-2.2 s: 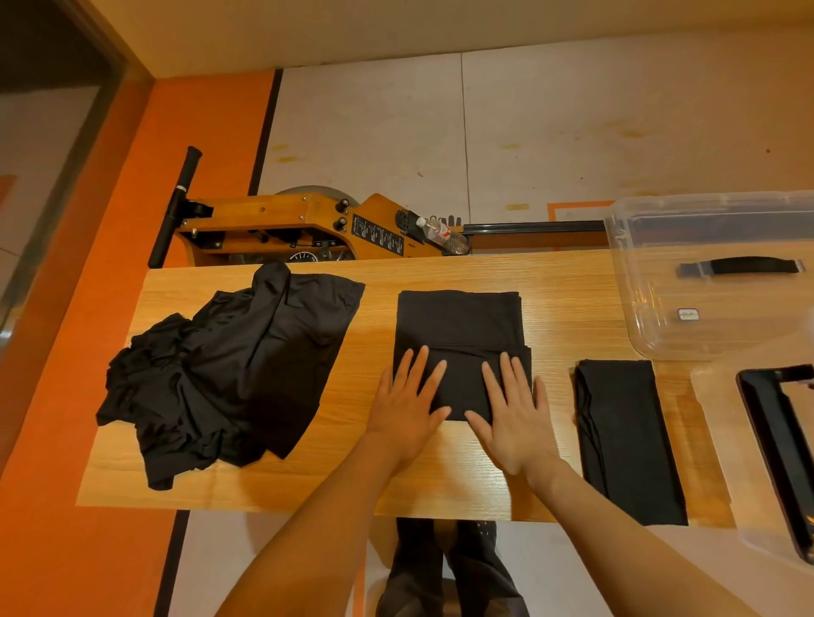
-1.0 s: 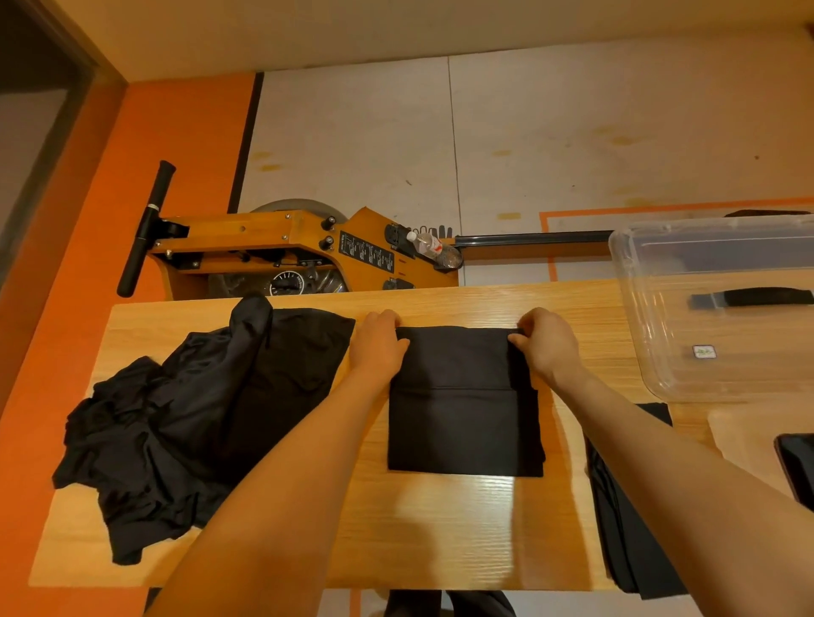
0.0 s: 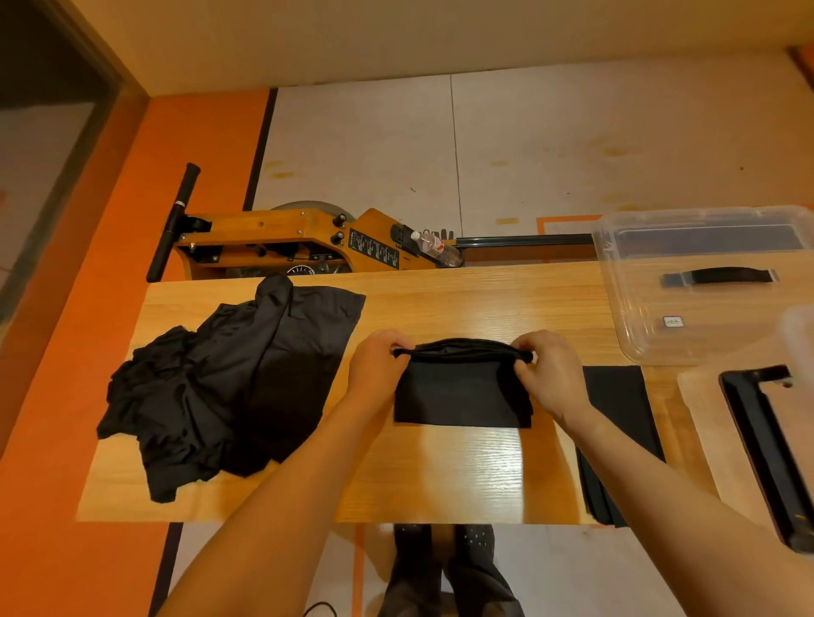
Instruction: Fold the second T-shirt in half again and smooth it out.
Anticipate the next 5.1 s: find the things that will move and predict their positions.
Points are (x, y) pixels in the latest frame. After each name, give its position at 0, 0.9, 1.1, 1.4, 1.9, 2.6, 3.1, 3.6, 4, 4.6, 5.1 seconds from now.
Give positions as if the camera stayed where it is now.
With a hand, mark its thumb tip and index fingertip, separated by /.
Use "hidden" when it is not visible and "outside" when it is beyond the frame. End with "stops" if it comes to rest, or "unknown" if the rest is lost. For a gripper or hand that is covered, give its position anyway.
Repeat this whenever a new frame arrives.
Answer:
folded black T-shirt: (462, 379) (460, 394) (460, 395) (464, 395) (462, 394) (461, 397) (472, 394) (584, 424) (641, 459) (633, 453) (636, 451)
left hand: (403, 353)/(413, 350) (431, 397)/(433, 364) (446, 410)/(439, 371) (443, 409)/(432, 370) (415, 375)/(393, 368) (416, 381)/(408, 372) (423, 371)/(416, 365) (558, 359)/(544, 325) (630, 385)/(618, 360) (602, 380)/(624, 376) (625, 387)/(645, 357)
right hand: (519, 359)/(512, 347) (461, 405)/(470, 366) (459, 425)/(471, 378) (493, 413)/(512, 378) (506, 385)/(522, 384) (506, 394)/(527, 366) (524, 390)/(546, 368) (637, 457)/(675, 451) (648, 504)/(711, 516) (650, 513)/(701, 524) (618, 497)/(679, 493)

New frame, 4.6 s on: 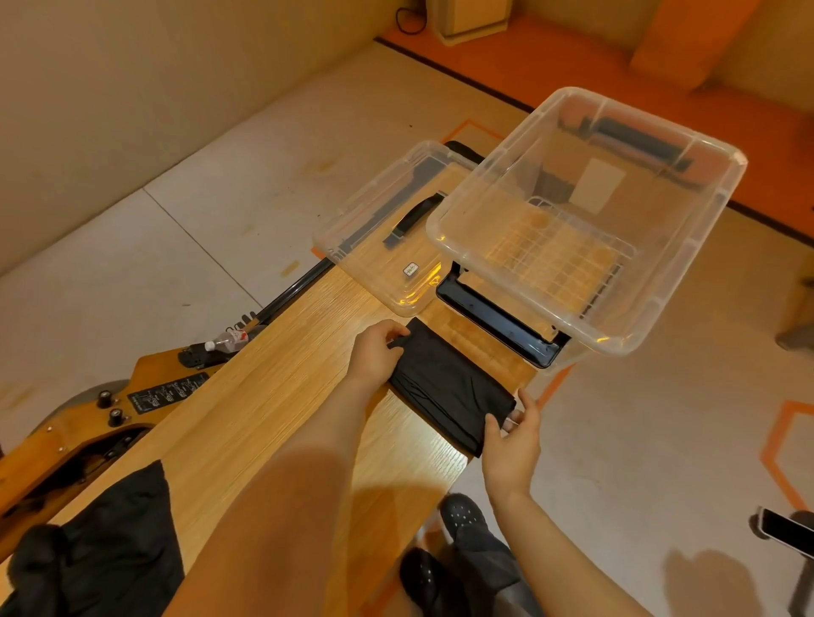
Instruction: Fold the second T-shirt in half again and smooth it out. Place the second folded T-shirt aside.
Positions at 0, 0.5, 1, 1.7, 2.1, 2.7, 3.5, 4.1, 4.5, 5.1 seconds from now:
folded black T-shirt: (449, 385) (448, 383) (445, 373) (418, 367) stops
black sleeveless V-neck T-shirt: (95, 560) (95, 560) (95, 560) (95, 560) (95, 560) (95, 560) outside outside outside outside
left hand: (397, 351)/(409, 335) (410, 344)/(404, 312) (430, 376)/(423, 338) (301, 366)/(286, 338) (124, 500)/(98, 482) outside outside outside outside outside
right hand: (490, 414)/(520, 389) (469, 423)/(494, 383) (438, 419)/(463, 382) (354, 387)/(365, 343) (203, 445)/(203, 400) (78, 611)/(54, 568) (77, 585)/(47, 558) outside/(51, 603) (138, 566)/(131, 528) (148, 559)/(158, 547)

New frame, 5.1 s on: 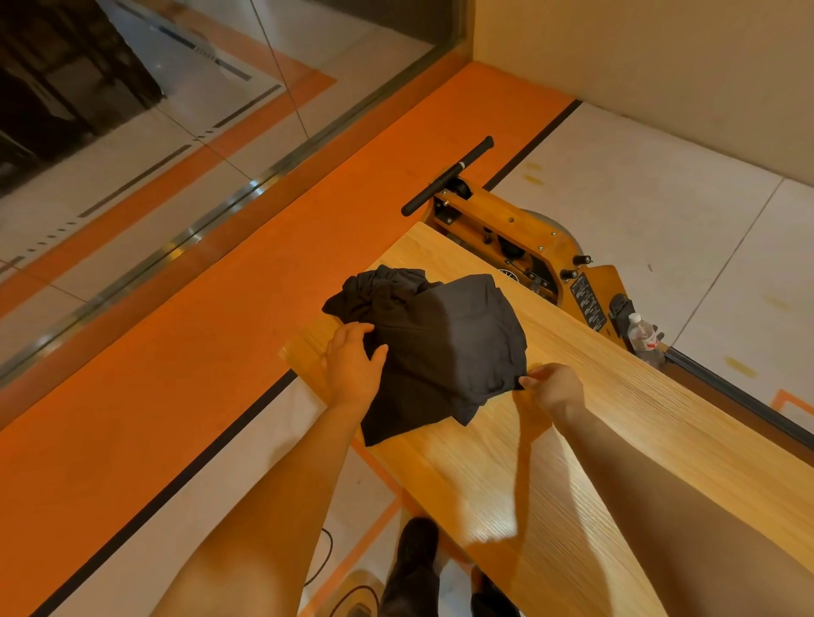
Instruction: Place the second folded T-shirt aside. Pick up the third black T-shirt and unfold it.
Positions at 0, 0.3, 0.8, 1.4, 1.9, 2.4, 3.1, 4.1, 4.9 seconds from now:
black sleeveless V-neck T-shirt: (441, 354) (445, 353) (475, 354) (490, 375) (516, 382) (590, 412) (576, 416) (585, 400) (571, 418)
left hand: (382, 343)/(370, 325) (388, 347)/(376, 330) (470, 338)/(470, 314) (541, 329)/(571, 338) (605, 354)/(595, 348) (635, 347)/(628, 344) (600, 346)/(613, 339) (606, 303)/(607, 291) (617, 315)/(618, 313)
right hand: (521, 378)/(527, 381) (526, 383)/(530, 397) (538, 379)/(540, 379) (571, 365)/(554, 354) (667, 365)/(646, 359) outside/(812, 371) (780, 358)/(757, 347) (804, 329)/(792, 326) (688, 307)/(668, 328)

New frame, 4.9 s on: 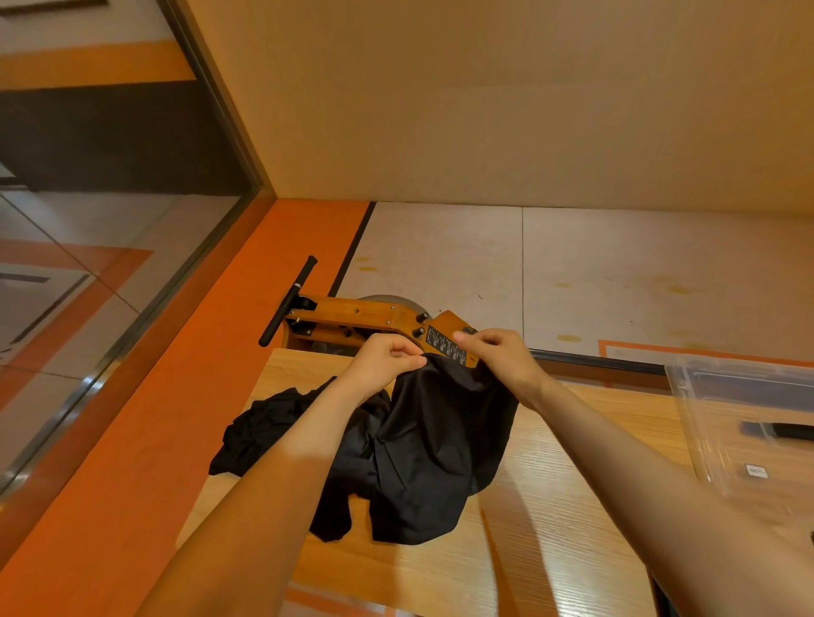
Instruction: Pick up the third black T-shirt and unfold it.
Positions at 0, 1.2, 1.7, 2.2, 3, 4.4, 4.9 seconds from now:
black sleeveless V-neck T-shirt: (435, 445) (433, 421) (426, 423) (417, 432) (491, 341) (533, 281) (522, 349)
left hand: (424, 358)/(425, 356) (403, 364)/(399, 367) (365, 354)/(368, 358) (322, 377)/(315, 385) (375, 255)/(377, 254) (388, 169)/(388, 168) (372, 288)/(372, 290)
right hand: (453, 335)/(455, 351) (514, 310)/(508, 315) (517, 330)/(518, 338) (543, 376)/(549, 363) (668, 268)/(665, 267) (750, 185)/(749, 179) (721, 337)/(722, 326)

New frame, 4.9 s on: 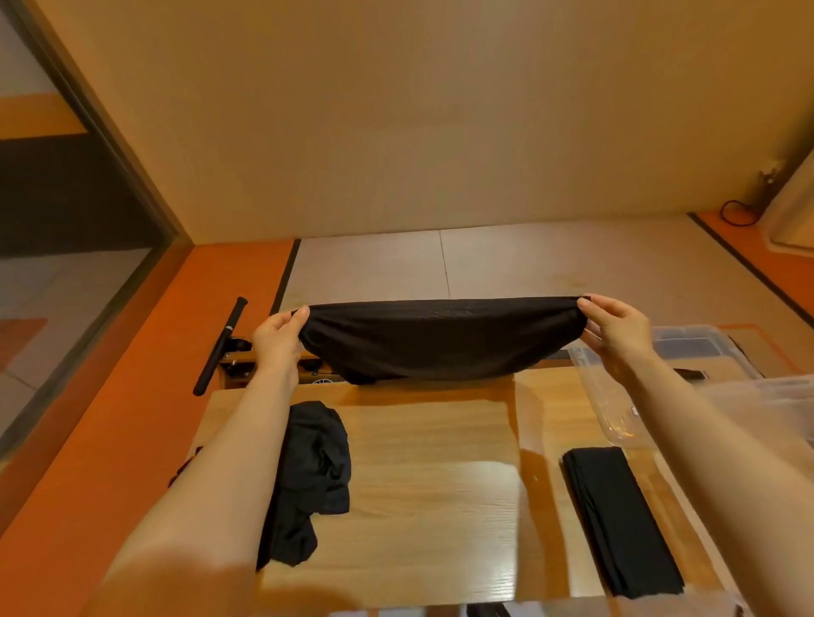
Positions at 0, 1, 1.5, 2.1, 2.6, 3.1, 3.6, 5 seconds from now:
black sleeveless V-neck T-shirt: (443, 341) (468, 455) (471, 463) (464, 452) (460, 434) (459, 436) (458, 436) (452, 437)
left hand: (307, 309)/(307, 311) (329, 506)/(334, 504) (339, 525)/(342, 523) (348, 452)/(351, 450) (360, 393)/(359, 399) (360, 434)/(353, 429) (372, 487)/(354, 473) (355, 491)/(351, 497)
right hand: (580, 305)/(580, 297) (628, 487)/(619, 473) (618, 507)/(609, 493) (584, 443)/(582, 437) (559, 389)/(559, 387) (561, 414)/(567, 411) (560, 476)/(571, 476) (569, 465)/(571, 466)

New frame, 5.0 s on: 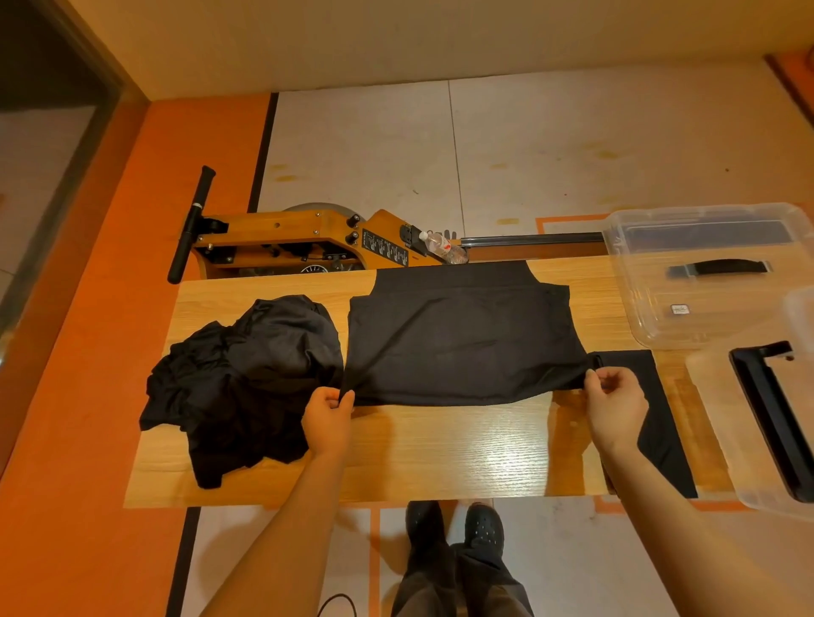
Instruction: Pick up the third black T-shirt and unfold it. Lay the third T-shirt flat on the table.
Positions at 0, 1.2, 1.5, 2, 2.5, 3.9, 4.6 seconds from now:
black sleeveless V-neck T-shirt: (458, 337) (458, 397) (458, 397) (457, 400) (456, 401) (452, 395) (447, 394)
left hand: (348, 393)/(344, 399) (325, 485)/(321, 497) (325, 488)/(321, 498) (331, 477)/(328, 484) (356, 314)/(349, 311) (396, 275)/(388, 276) (379, 278)/(371, 282)
right hand: (592, 371)/(594, 372) (604, 493)/(605, 499) (606, 494)/(606, 499) (589, 480)/(591, 479) (537, 342)/(548, 327) (494, 310)/(502, 296) (438, 295)/(441, 284)

